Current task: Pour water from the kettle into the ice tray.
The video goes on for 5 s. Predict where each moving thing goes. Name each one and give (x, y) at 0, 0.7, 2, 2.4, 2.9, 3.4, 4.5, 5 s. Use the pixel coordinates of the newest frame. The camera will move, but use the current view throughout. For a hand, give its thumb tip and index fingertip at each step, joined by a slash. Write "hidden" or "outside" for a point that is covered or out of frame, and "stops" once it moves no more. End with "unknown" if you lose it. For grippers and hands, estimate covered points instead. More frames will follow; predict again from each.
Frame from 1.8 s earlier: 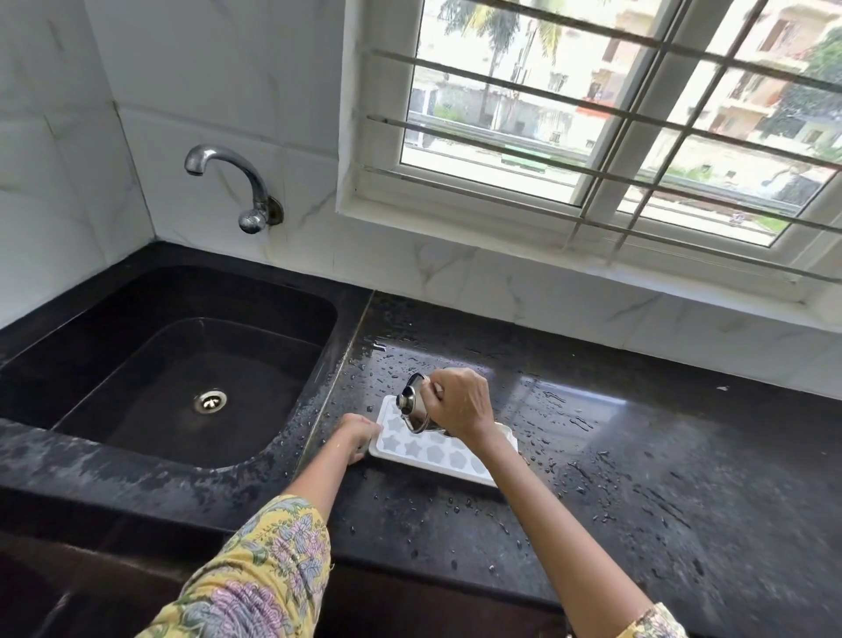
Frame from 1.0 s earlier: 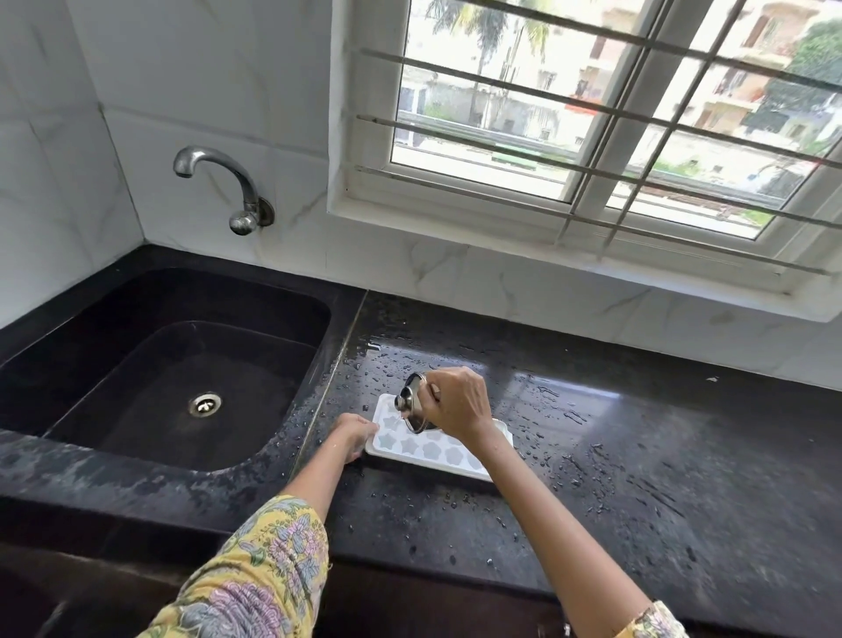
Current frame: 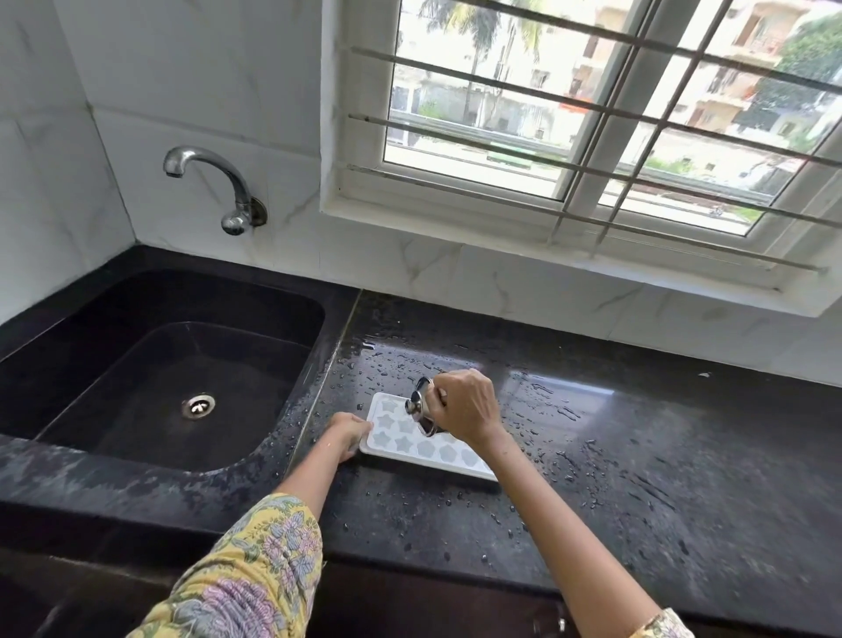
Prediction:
small steel kettle: (429, 406) (434, 412) (457, 418) (458, 419) (464, 416) (475, 422) (477, 431) (484, 428)
right hand: (435, 381)/(442, 407) (441, 386)/(450, 413) (466, 394)/(473, 421) (465, 400)/(472, 423) (473, 394)/(479, 421) (482, 401)/(490, 428) (485, 411)/(492, 437) (491, 412)/(500, 435)

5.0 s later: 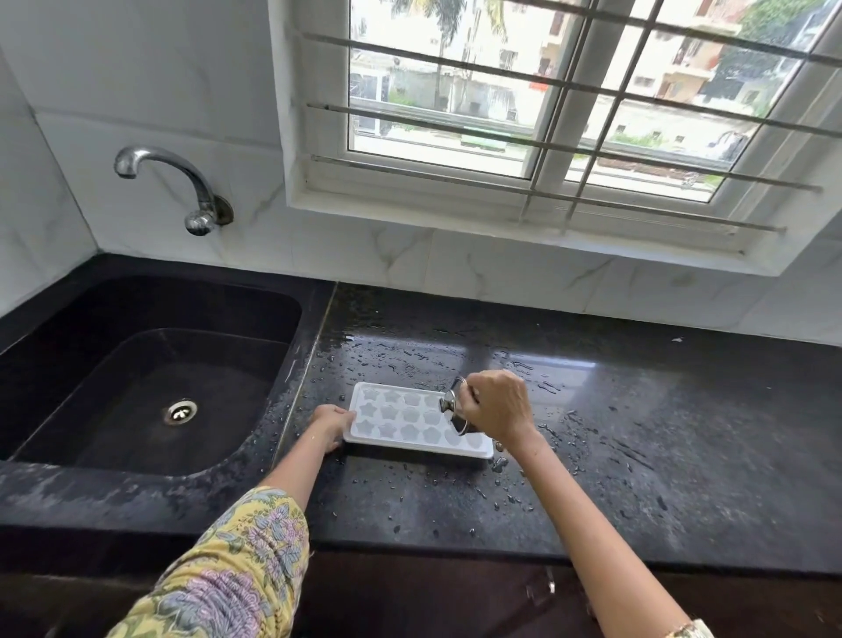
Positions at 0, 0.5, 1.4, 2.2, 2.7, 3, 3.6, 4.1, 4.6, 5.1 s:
small steel kettle: (462, 406) (481, 406) (472, 406) (472, 408) (472, 409) (494, 410) (489, 413) (484, 411) stops
right hand: (468, 391)/(477, 412) (486, 391)/(495, 412) (472, 384)/(483, 409) (476, 390)/(487, 412) (478, 392)/(488, 415) (498, 386)/(508, 408) (489, 393)/(500, 415) (485, 392)/(496, 410) (482, 391)/(494, 409) (482, 383)/(494, 406)

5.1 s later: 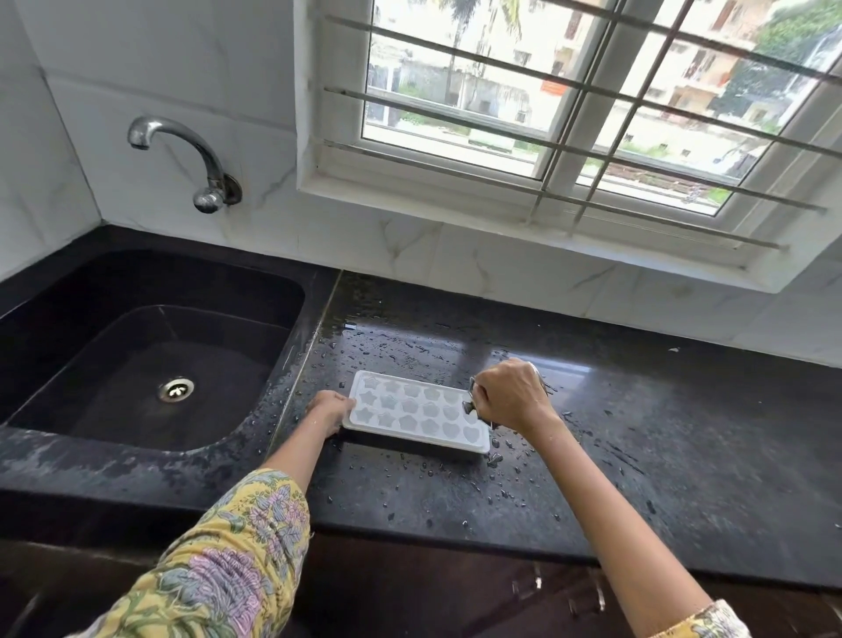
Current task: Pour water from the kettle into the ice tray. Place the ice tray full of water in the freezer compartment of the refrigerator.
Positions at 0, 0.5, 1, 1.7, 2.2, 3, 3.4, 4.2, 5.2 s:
small steel kettle: (482, 403) (483, 400) (506, 395) (504, 395) (495, 405) (586, 418) stops
white plastic ice tray: (417, 410) (417, 410) (417, 410) (417, 410) (417, 410) (417, 410) (421, 412) (427, 418) (523, 544)
left hand: (352, 401)/(352, 405) (353, 403)/(349, 407) (353, 402)/(353, 407) (354, 401)/(356, 406) (354, 406)/(355, 405) (351, 405)/(352, 402) (353, 407)/(350, 406) (355, 414)/(358, 411) (454, 478)/(450, 480)
right hand: (486, 377)/(497, 401) (485, 377)/(496, 398) (476, 383)/(485, 399) (486, 392)/(496, 405) (497, 390)/(505, 407) (599, 431)/(582, 436) (577, 423)/(616, 431) (488, 433)/(490, 438) (604, 626)/outside

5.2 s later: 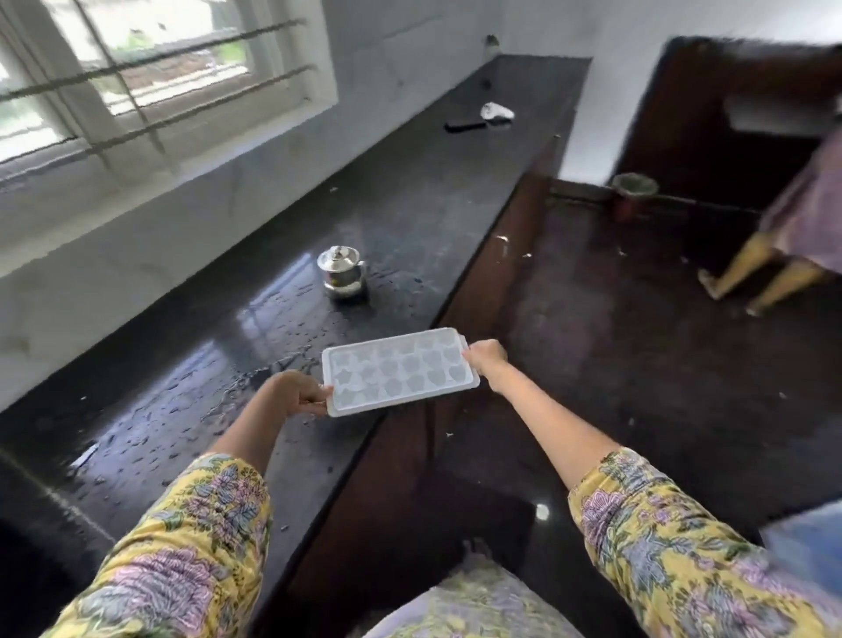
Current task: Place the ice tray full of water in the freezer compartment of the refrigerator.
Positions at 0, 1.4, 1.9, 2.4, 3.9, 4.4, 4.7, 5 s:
white plastic ice tray: (400, 371) (798, 451) outside outside outside outside outside outside
left hand: (331, 398)/(331, 404) (739, 390)/(729, 391) outside outside outside outside outside outside
right hand: (461, 349)/(463, 365) outside outside outside outside outside outside outside

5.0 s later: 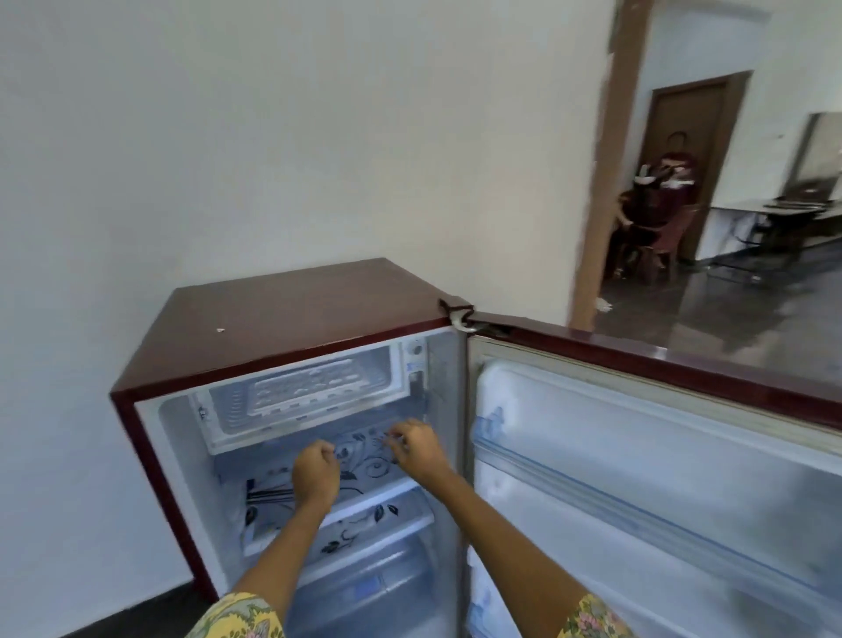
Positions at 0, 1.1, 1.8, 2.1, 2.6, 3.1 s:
maroon refrigerator door: (651, 487) (688, 591) outside outside (357, 525) (356, 500)
left hand: (323, 452)/(335, 458) outside outside outside outside/(150, 608) outside/(170, 575)
right hand: (396, 439)/(397, 443) outside outside outside (171, 632)/(217, 610) (162, 579)/(207, 558)

